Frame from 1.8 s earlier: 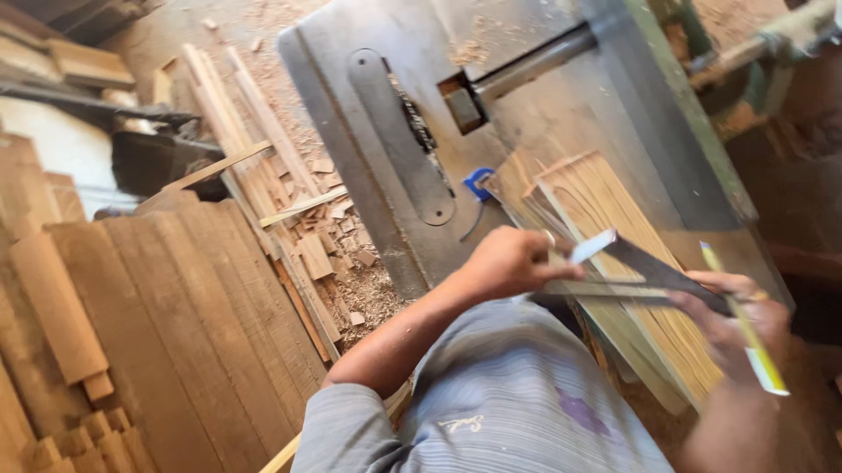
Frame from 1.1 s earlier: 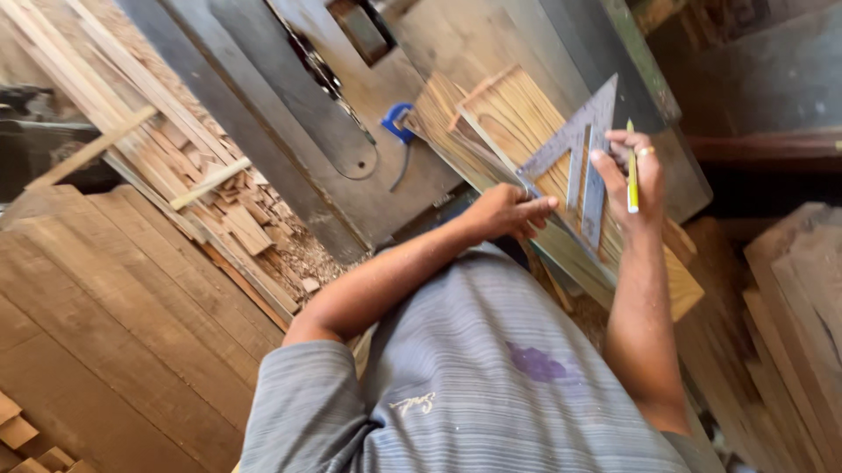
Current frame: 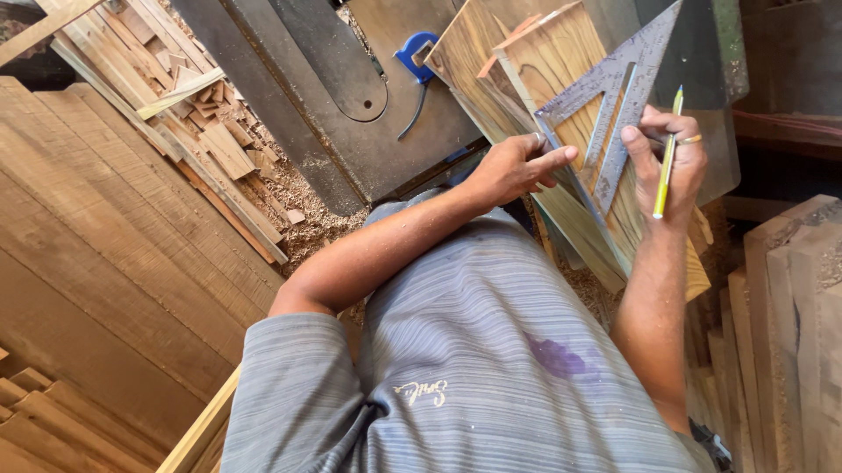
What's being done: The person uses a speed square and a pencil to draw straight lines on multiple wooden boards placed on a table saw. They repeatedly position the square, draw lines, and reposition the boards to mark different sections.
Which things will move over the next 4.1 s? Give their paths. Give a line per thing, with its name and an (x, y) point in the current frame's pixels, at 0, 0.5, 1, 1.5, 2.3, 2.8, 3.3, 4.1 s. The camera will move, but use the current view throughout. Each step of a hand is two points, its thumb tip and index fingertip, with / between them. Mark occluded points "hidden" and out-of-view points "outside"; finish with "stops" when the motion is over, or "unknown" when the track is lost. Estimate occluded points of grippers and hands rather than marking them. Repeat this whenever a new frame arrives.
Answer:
metal speed square: (609, 109) (607, 108) (603, 112) (603, 111) (597, 113) (586, 117) (590, 109) (591, 108)
yellow and white pen: (668, 155) (670, 154) (670, 139) (626, 82) (611, 95) (674, 120) (641, 123) (634, 129)
left hand: (572, 152)/(559, 164) (574, 153)/(557, 165) (572, 158)/(554, 174) (568, 159)/(547, 186) (559, 159)/(545, 189) (556, 156)/(543, 187) (558, 148)/(545, 178) (558, 150)/(546, 178)
right hand: (627, 131)/(646, 123) (628, 132)/(649, 125) (628, 120)/(618, 102) (557, 100)/(563, 99) (553, 102)/(558, 110) (658, 69)/(653, 59) (627, 103)/(649, 92) (629, 101)/(641, 99)

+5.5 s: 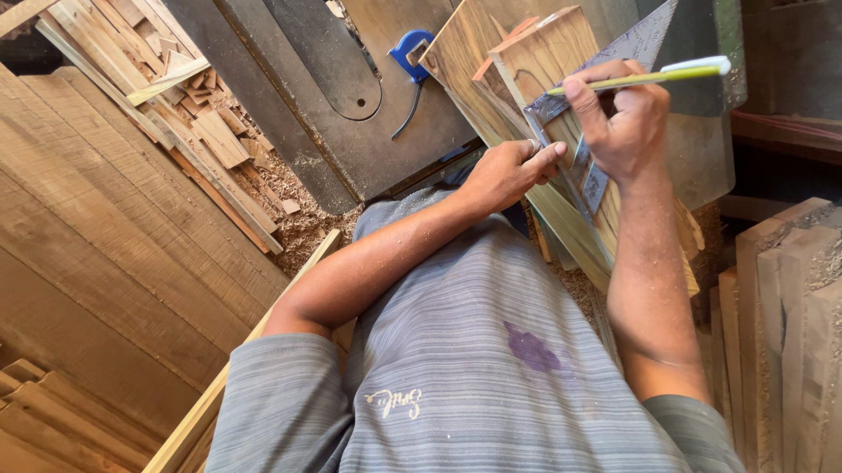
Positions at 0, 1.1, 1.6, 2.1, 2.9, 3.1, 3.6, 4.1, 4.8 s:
metal speed square: (600, 102) (581, 105) (583, 93) (602, 111) (601, 156) (587, 155) (599, 159) (600, 160) (605, 164)
yellow and white pen: (638, 79) (632, 88) (586, 115) (739, 199) (667, 256) (673, 252) (655, 269) (650, 260) (647, 258)
light wooden board with wavy grain: (593, 155) (593, 155) (593, 155) (593, 155) (564, 131) (573, 131) (590, 129) stops
left hand: (561, 148)/(547, 175) (548, 147)/(536, 171) (545, 145)/(537, 169) (555, 152)/(537, 161) (654, 113)/(656, 97) (641, 127)/(642, 113) (624, 101)/(626, 86) (625, 99)/(627, 89) (632, 102)/(635, 93)
right hand: (565, 85)/(569, 94) (576, 71)/(578, 83) (559, 84)/(562, 97) (729, 148)/(733, 132) (675, 229)/(685, 229) (680, 226)/(694, 227) (659, 241)/(649, 223) (645, 233)/(641, 227) (644, 231)/(639, 226)

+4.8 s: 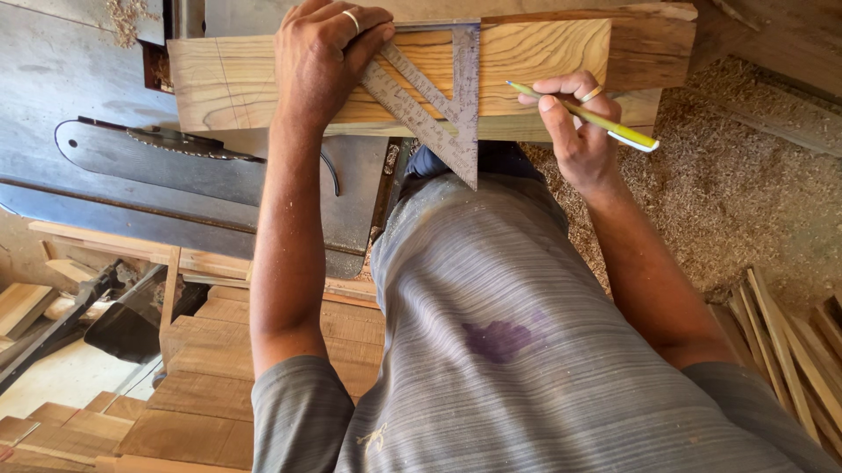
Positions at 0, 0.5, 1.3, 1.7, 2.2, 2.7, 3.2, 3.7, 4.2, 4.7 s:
yellow and white pen: (581, 114) (582, 114) (565, 123) (550, 128) (539, 144) (539, 132) (579, 106) (574, 111) (569, 111) (561, 93)
left hand: (387, 27)/(384, 17) (387, 26)/(382, 19) (390, 31)/(384, 22) (391, 31)/(387, 20) (390, 30)/(384, 21) (391, 28)/(385, 18) (384, 29)/(385, 21) (387, 30)/(392, 18) (420, 112)/(399, 19) (407, 127)/(407, 40)
right hand: (548, 95)/(543, 94) (549, 95)/(544, 93) (532, 104)/(529, 102) (518, 99)/(515, 97) (503, 119)/(504, 121) (508, 106)/(507, 103) (550, 91)/(531, 92) (547, 94)/(527, 94) (542, 93)/(525, 94) (536, 67)/(527, 66)

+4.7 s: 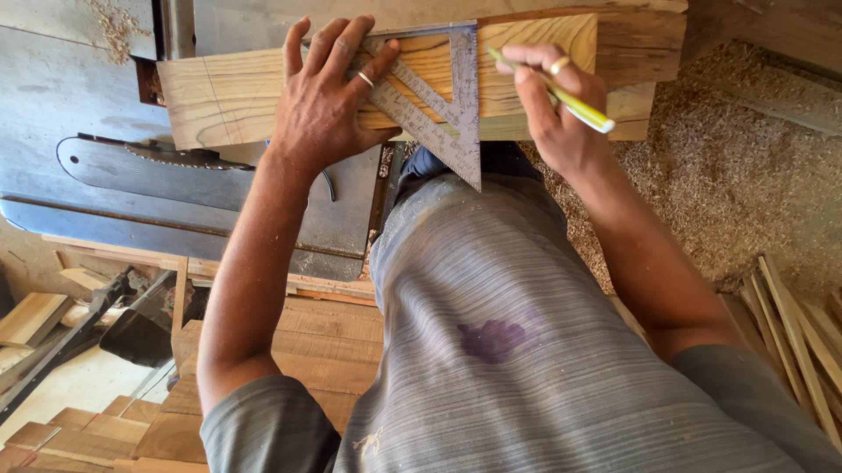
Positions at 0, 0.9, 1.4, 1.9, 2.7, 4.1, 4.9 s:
metal speed square: (434, 89) (434, 89) (457, 84) (484, 81) stops
yellow and white pen: (553, 91) (535, 122) (633, 65) (605, 77) (601, 79) (551, 7) (579, 59)
light wooden board with wavy grain: (380, 83) (379, 82) (389, 76) (392, 76) (400, 76) (398, 74) (392, 77)
left hand: (401, 133)/(394, 47) (401, 127)/(392, 49) (420, 141)/(416, 38) (444, 125)/(445, 31) stops
right hand: (526, 66)/(517, 65) (498, 85)/(498, 86) (588, 72)/(583, 76) (564, 89)/(561, 94) (564, 92)/(564, 93) outside (559, 33)/(550, 33)

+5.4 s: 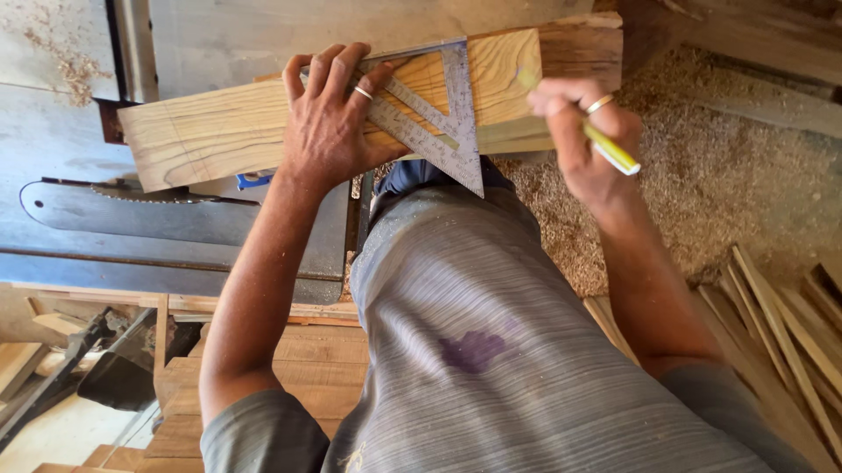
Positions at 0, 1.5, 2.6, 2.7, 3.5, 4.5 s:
metal speed square: (429, 105) (205, 108) (378, 104) (377, 92) (332, 80) (333, 81)
yellow and white pen: (585, 127) (327, 165) (432, 82) (429, 62) (389, 45) (393, 43)
light wooden board with wavy grain: (335, 110) (177, 71) (326, 115) (331, 113) (322, 113) (322, 113)
left hand: (412, 151)/(386, 67) (199, 146)/(216, 91) (364, 166)/(389, 156) (369, 157)/(396, 154) (335, 148)/(370, 145) (333, 151)/(366, 148)
right hand: (558, 97)/(545, 98) (287, 234)/(281, 141) (403, 106)/(411, 78) (403, 84)/(408, 62) (373, 80)/(379, 57) (375, 81)/(385, 58)

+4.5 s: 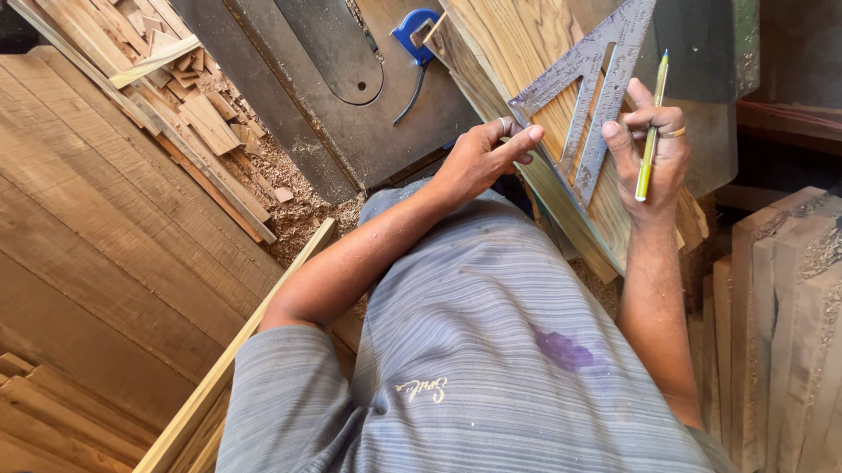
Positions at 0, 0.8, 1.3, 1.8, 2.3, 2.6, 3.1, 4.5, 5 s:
metal speed square: (585, 92) (590, 92) (586, 92) (585, 92) (581, 93) (583, 75) (588, 59) (616, 147) (632, 145)
yellow and white pen: (653, 126) (654, 110) (609, 60) (634, 50) (624, 52) (570, 99) (566, 116) (664, 190) (660, 185)
light wooden board with wavy grain: (559, 105) (559, 105) (559, 105) (559, 105) (559, 105) (559, 105) (559, 105) (574, 137) (585, 135)
left hand: (536, 133)/(531, 149) (540, 127)/(526, 121) (538, 128)/(524, 121) (538, 126)/(523, 118) (537, 126)/(521, 118) (533, 121)/(521, 114) (533, 119)/(521, 112) (554, 186)/(580, 149) (565, 185)/(587, 154)
right hand: (607, 127)/(629, 123) (621, 97)/(609, 86) (559, 73)/(561, 74) (566, 70)/(565, 76) (578, 56)/(576, 66) (561, 70)/(561, 80) (548, 88)/(548, 96) (688, 176)/(686, 180) (682, 173)/(683, 177)

